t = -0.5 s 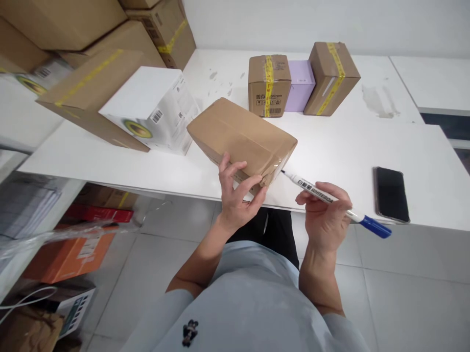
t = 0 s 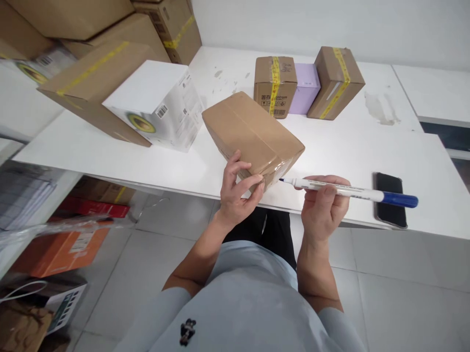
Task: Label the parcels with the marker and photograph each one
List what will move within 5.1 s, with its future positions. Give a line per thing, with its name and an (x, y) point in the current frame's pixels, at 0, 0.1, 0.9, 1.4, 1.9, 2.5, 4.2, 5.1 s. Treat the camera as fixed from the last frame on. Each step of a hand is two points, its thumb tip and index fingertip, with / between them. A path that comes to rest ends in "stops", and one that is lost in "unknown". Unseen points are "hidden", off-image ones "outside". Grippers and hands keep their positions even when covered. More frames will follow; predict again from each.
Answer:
brown cardboard box with clear tape: (253, 140) (254, 140) (260, 137) (261, 137) (262, 137) (261, 141) (263, 140) (261, 132)
white marker with blue cap: (349, 192) (350, 187) (342, 172) (341, 178) (341, 173) (373, 166) (315, 170) (315, 170)
black smartphone: (390, 199) (390, 199) (390, 199) (390, 199) (390, 199) (390, 199) (327, 201) (282, 193)
right hand: (331, 184)/(320, 182) (333, 177)/(318, 174) (316, 167)/(300, 166) (305, 173)/(292, 170) (301, 170)/(289, 169) (358, 157)/(341, 168) (303, 216)/(335, 196) (263, 206)/(300, 180)

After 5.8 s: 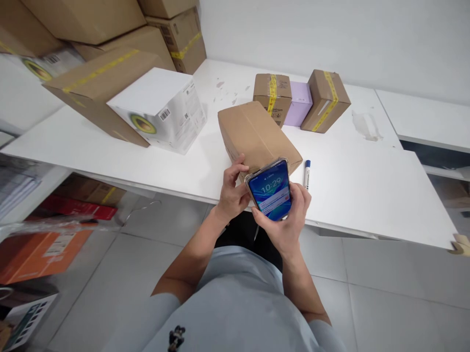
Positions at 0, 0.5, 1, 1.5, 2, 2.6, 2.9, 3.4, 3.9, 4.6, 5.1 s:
brown cardboard box with clear tape: (258, 139) (258, 147) (256, 145) (256, 144) (242, 138) (265, 132) (268, 125) (284, 130) (338, 138) (338, 132) (338, 132)
white marker with blue cap: (306, 176) (306, 176) (306, 176) (306, 176) (306, 176) (306, 176) (305, 166) (315, 161) (363, 172) (317, 190) (299, 185)
black smartphone: (272, 191) (314, 184) (361, 207) stops
white box with avocado print: (159, 109) (159, 109) (159, 109) (159, 109) (159, 109) (159, 109) (159, 109) (159, 109) (159, 109) (164, 109) (195, 116)
left hand: (257, 194)/(257, 187) (254, 184)/(260, 182) (253, 184)/(260, 181) (255, 188)/(260, 180) (231, 179)/(230, 168) (246, 163)/(248, 152) (250, 156)/(250, 143) (268, 171)/(263, 144) (308, 175)/(310, 152) (171, 124)/(135, 96) (182, 129)/(168, 111)
right hand: (256, 206)/(288, 182) (291, 195)/(324, 182) (344, 204)/(371, 210) (300, 184)/(319, 161) (255, 177)/(263, 169) (268, 168)/(277, 162) (294, 169)/(304, 160) (297, 165)/(304, 159) (340, 165)/(350, 166) (299, 183)/(305, 183) (285, 182)/(288, 183)

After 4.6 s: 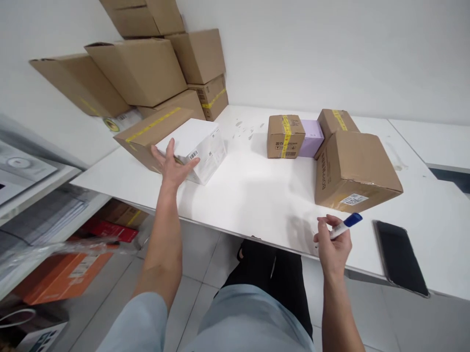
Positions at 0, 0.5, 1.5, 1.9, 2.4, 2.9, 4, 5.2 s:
white marker with blue cap: (341, 229) (320, 222) (331, 204) (334, 227) (328, 234) (341, 232) (354, 244) (326, 222)
white box with avocado print: (195, 150) (219, 154) (276, 182) (282, 192) (280, 199) (282, 197) (286, 201) (280, 188)
left hand: (199, 161)/(175, 141) (207, 165)/(198, 151) (232, 185)/(241, 186) (241, 218)/(239, 199) (225, 209)/(240, 213) unknown
right hand: (320, 218)/(326, 217) (304, 216)/(307, 216) (315, 205)/(312, 197) (311, 227)/(313, 214) (343, 234)/(316, 236) (322, 235)/(317, 229) (334, 238)/(332, 229) (306, 221)/(306, 209)

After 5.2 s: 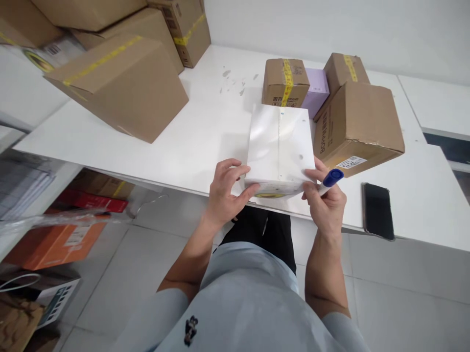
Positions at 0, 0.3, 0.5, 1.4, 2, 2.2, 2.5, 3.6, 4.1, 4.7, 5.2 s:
white marker with blue cap: (326, 184) (332, 176) (333, 173) (362, 162) (360, 158) (360, 159) (378, 162) (314, 196) stops
black smartphone: (378, 210) (378, 210) (378, 210) (378, 210) (378, 210) (378, 210) (378, 210) (381, 206) (375, 205) (304, 204) (290, 191)
white box with avocado print: (279, 150) (282, 147) (280, 146) (277, 143) (277, 143) (277, 143) (278, 143) (286, 146) (285, 147) (285, 144) (283, 139)
left hand: (256, 185)/(252, 170) (260, 182)/(265, 174) (262, 181)/(267, 175) (265, 181)/(267, 173) (265, 181)/(267, 173) (265, 182)/(267, 173) (265, 181)/(267, 174) (264, 180)/(266, 171) (266, 181)/(266, 172) (267, 181)/(267, 170) (265, 183)/(264, 178)
right hand: (304, 184)/(305, 172) (310, 175)/(308, 169) (310, 173)/(312, 164) (318, 161)/(311, 163) (307, 165)/(301, 169) (307, 166)/(301, 169) (342, 162)/(333, 166) (349, 194)/(366, 197) (356, 204)/(381, 211) (279, 222)/(315, 196) (267, 203)/(304, 181)

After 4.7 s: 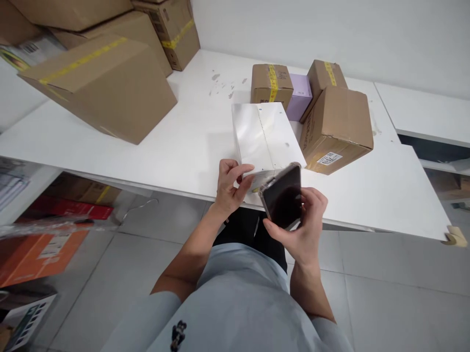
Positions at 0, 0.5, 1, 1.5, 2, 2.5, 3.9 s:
white marker with blue cap: (300, 193) (300, 193) (300, 193) (300, 193) (300, 193) (300, 193) (289, 182)
black smartphone: (283, 197) (267, 184) (267, 185) (268, 185) (344, 199) (359, 204) (359, 211)
white box with avocado print: (266, 142) (264, 137) (266, 137) (267, 137) (266, 145) (266, 142) (296, 117)
left hand: (252, 178)/(253, 168) (250, 180)/(250, 176) (250, 183)/(249, 178) (251, 180)/(251, 176) (252, 177)/(253, 168) (250, 178)/(251, 166) (234, 114)/(224, 89)
right hand: (264, 218)/(297, 192) (252, 200)/(285, 177) (251, 201)/(285, 177) (251, 201)/(283, 176) (324, 201)/(354, 198) (341, 199)/(362, 206) (290, 193)/(290, 192)

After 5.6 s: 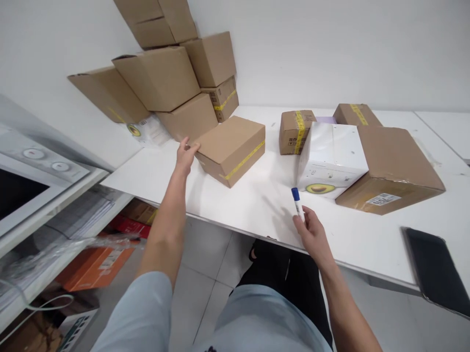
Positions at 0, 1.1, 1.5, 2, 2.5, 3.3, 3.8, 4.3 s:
white marker with blue cap: (299, 206) (357, 229) (320, 212) (311, 223) (332, 237) (329, 216) (327, 224) (283, 245)
long brown box with yellow tape: (231, 150) (270, 179) (272, 180) (255, 180) (268, 179) (254, 192) (252, 190) (242, 182)
left hand: (204, 140)/(194, 137) (263, 213)/(260, 201) (251, 223)/(243, 203) (259, 221)/(247, 197) (271, 225)/(265, 199) (188, 206)/(196, 192) (199, 202)/(196, 185) (257, 218)/(249, 195)
right hand: (296, 213)/(296, 208) (349, 216)/(337, 214) (306, 212)/(309, 219) (297, 215)/(295, 217) (295, 230)/(308, 210) (307, 210)/(311, 192) (305, 215)/(311, 198) (269, 242)/(265, 222)

